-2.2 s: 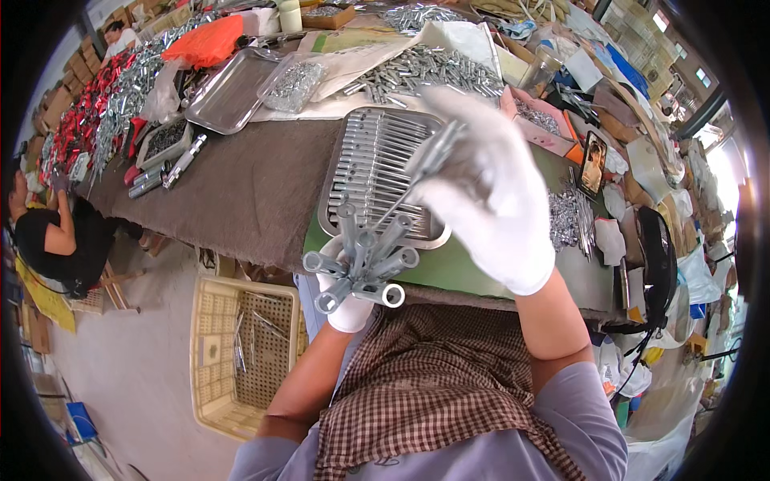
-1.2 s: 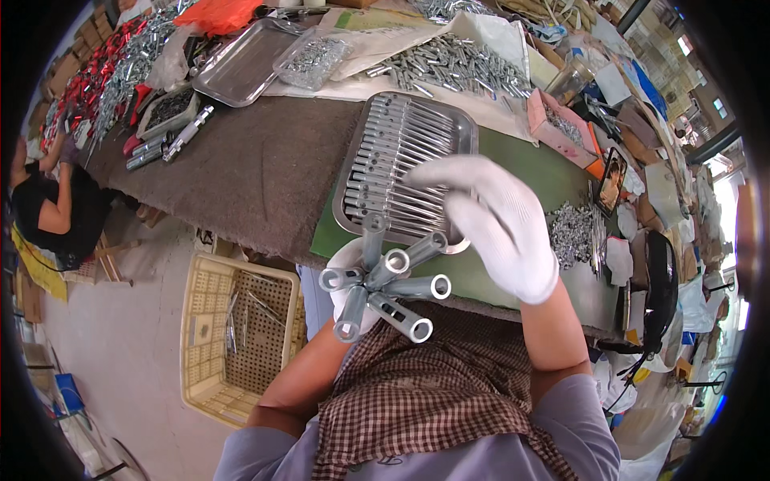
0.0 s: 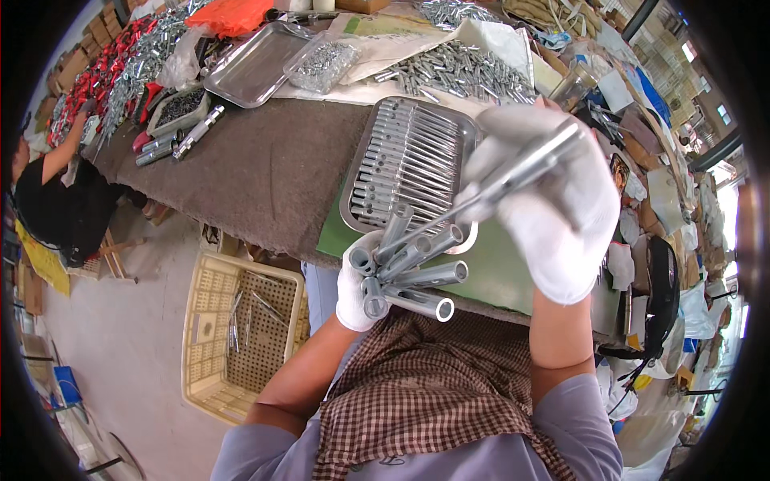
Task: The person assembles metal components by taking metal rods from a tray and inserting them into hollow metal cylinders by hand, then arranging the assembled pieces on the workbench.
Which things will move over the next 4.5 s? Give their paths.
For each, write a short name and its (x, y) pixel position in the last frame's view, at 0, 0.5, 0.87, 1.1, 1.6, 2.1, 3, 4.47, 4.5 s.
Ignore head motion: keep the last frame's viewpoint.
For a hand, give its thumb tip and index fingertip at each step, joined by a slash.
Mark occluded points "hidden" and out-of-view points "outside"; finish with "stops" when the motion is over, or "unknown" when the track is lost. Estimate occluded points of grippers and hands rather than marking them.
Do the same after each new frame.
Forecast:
bunch of hollow metal cylinders: (399, 269) (386, 300) (389, 305) (403, 290) (342, 252) (384, 248) (379, 251) (374, 260) (376, 260)
metal rod with thick head: (511, 178) (373, 264) (379, 277) (371, 274) hidden hidden hidden hidden hidden
metal rod with thick head: hidden hidden hidden hidden (382, 194) (516, 141) (371, 229) hidden hidden
left hand: (378, 247)/(394, 235) (363, 249)/(402, 232) (377, 248)/(403, 233) (376, 248)/(403, 237) (375, 260)/(360, 256) (409, 262)/(367, 222) (349, 236)/(372, 217) (398, 263)/(359, 228) (401, 265)/(360, 228)
right hand: (508, 194)/(488, 116) (388, 266)/(366, 243) (390, 270)/(370, 254) (408, 218)/(387, 191) (395, 202)/(394, 187) (524, 151)/(522, 83) (398, 250)/(363, 204) (394, 192)/(395, 175) (393, 192)/(396, 175)

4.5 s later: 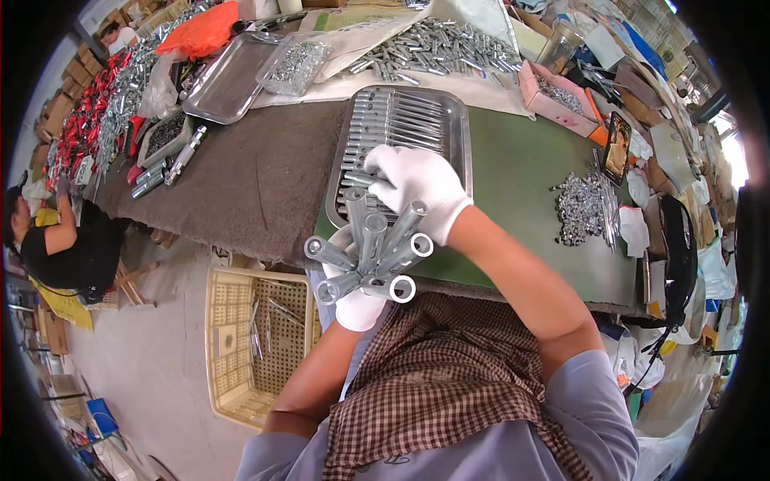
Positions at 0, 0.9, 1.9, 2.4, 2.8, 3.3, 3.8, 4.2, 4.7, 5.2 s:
bunch of hollow metal cylinders: (369, 257) (278, 257) (429, 286) (493, 302) (450, 269) (450, 280) (455, 249) (534, 248) (539, 228) (523, 139)
metal rod with thick head: (367, 179) (355, 234) hidden hidden hidden hidden hidden hidden hidden hidden
slotted hollow metal cylinder: hidden hidden (405, 249) (582, 214) (578, 164) (518, 138) (535, 137) (535, 137) (535, 137) hidden
left hand: (397, 258)/(349, 228) (328, 241)/(331, 215) (444, 318)/(435, 264) (492, 348)/(510, 271) (473, 314)/(467, 249) (468, 280)/(465, 272) (484, 294)/(467, 237) (531, 258)/(522, 214) (538, 232)/(529, 196) (509, 144)/(511, 128)
right hand: (376, 186)/(376, 168) (380, 256)/(369, 221) (486, 220)/(454, 205) (617, 208)/(585, 182) (592, 159)/(585, 146) (536, 140)/(533, 134) (591, 247)/(551, 172) (526, 258)/(581, 186) (549, 251)/(588, 192) (569, 247)/(577, 233)

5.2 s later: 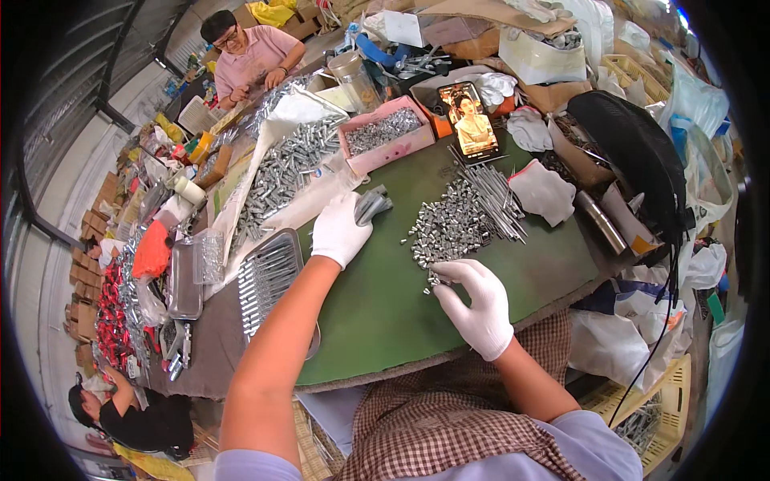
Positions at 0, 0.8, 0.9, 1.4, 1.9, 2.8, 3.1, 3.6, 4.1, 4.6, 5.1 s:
bunch of hollow metal cylinders: (372, 204) (368, 207) (372, 207) (366, 218) (350, 216) (354, 219) stops
left hand: (363, 220)/(357, 203) (376, 216)/(356, 178) (380, 210)/(359, 176) (380, 178)/(366, 179) (395, 197)/(369, 171) (341, 182)/(349, 178) (463, 414)/(480, 393) (490, 403)/(498, 394) (409, 392)/(407, 382) (407, 402)/(401, 401) (468, 408)/(477, 398)
right hand: (439, 291)/(441, 271) (436, 295)/(435, 284) (435, 294)/(434, 285) (434, 293)/(434, 284) (434, 288)/(434, 282) (498, 368)/(503, 362) (656, 417)/(660, 412) (641, 435)/(650, 442) (624, 419)/(638, 415) (619, 433)/(640, 425) (646, 430)/(653, 428)

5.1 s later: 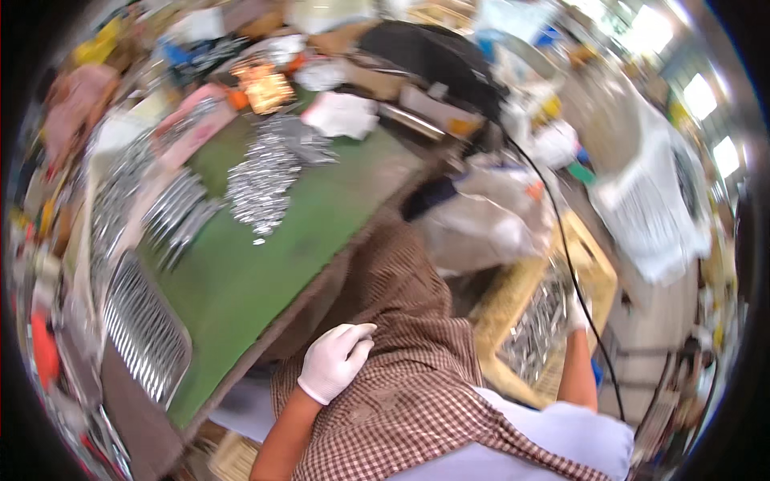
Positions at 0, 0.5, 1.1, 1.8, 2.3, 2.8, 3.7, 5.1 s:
bunch of hollow metal cylinders: hidden (482, 292) (396, 312) (364, 335) (363, 332) (379, 340) (384, 332) (370, 338)
left hand: (368, 344)/(370, 331) (404, 321)/(409, 299) (399, 346)/(399, 301) (355, 322)/(371, 311) (356, 323)/(363, 301) (378, 337)/(387, 310) (381, 322)/(396, 305) (362, 323)/(379, 306)
right hand: (571, 290)/(577, 286) (482, 323)/(494, 306) (403, 345)/(394, 308) (438, 309)/(423, 289) (465, 304)/(461, 300) (524, 324)/(536, 313) (521, 297)/(504, 276) (493, 325)/(499, 313)

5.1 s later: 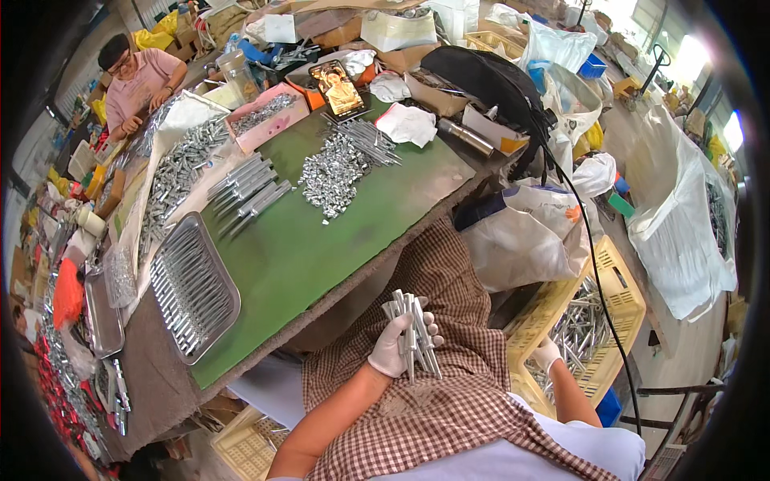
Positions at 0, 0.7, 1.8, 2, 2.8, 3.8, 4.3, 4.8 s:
bunch of hollow metal cylinders: (411, 329) (413, 336) (414, 360) (421, 356) (275, 270) (288, 229) (243, 302) (241, 361)
slotted hollow metal cylinder: hidden hidden hidden hidden hidden hidden (273, 271) (263, 337)
left hand: (407, 314)/(424, 302) (404, 321)/(428, 308) (386, 340)/(422, 322) (397, 337)/(429, 315) (330, 278)/(284, 237) (326, 251)/(275, 215) (275, 289)/(229, 287) (263, 336)/(245, 332)
right hand: (525, 345)/(532, 335) (625, 279)/(618, 277) (370, 322)/(389, 301) (374, 308)/(395, 293) (262, 310)/(237, 256) (268, 207)/(261, 197) (191, 226)/(172, 223) (194, 320)/(188, 311)

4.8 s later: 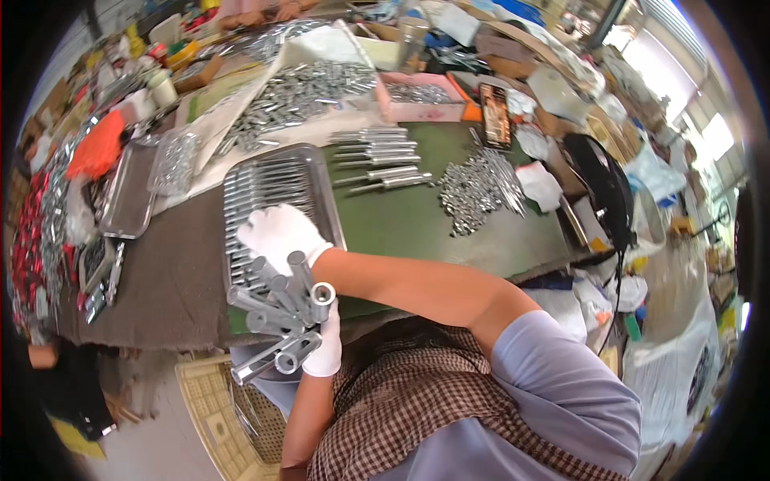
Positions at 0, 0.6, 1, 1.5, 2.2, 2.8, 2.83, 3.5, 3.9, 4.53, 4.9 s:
bunch of hollow metal cylinders: (284, 315) (297, 308) (304, 316) (310, 310) (305, 307) (298, 301) (297, 300) (295, 294) (290, 293) stops
metal rod with thick head: hidden (283, 174) (418, 161) (362, 269) (359, 261) (357, 251) (358, 248) (341, 249) (450, 171) (413, 165) (404, 170)
slotted hollow metal cylinder: (321, 303) (340, 297) (351, 301) (358, 295) (354, 289) (343, 284) (341, 284) (338, 278) (403, 219) (408, 197) (401, 201)
left hand: (320, 301)/(305, 290) (330, 301)/(323, 299) (342, 302)/(333, 293) (354, 303)/(312, 281) (353, 299)/(312, 280) (345, 296)/(300, 282) (344, 295)/(299, 282) (343, 294)/(293, 280) (327, 293)/(307, 289) stops
right hand: (257, 252)/(255, 240) (294, 193)/(297, 181) (416, 177)/(402, 93) (371, 286)/(333, 246) (355, 302)/(323, 254) (351, 292)/(333, 264) (352, 287)/(336, 261) (356, 287)/(328, 237) (410, 218)/(394, 189) (405, 174)/(400, 164) (405, 176)/(399, 176)

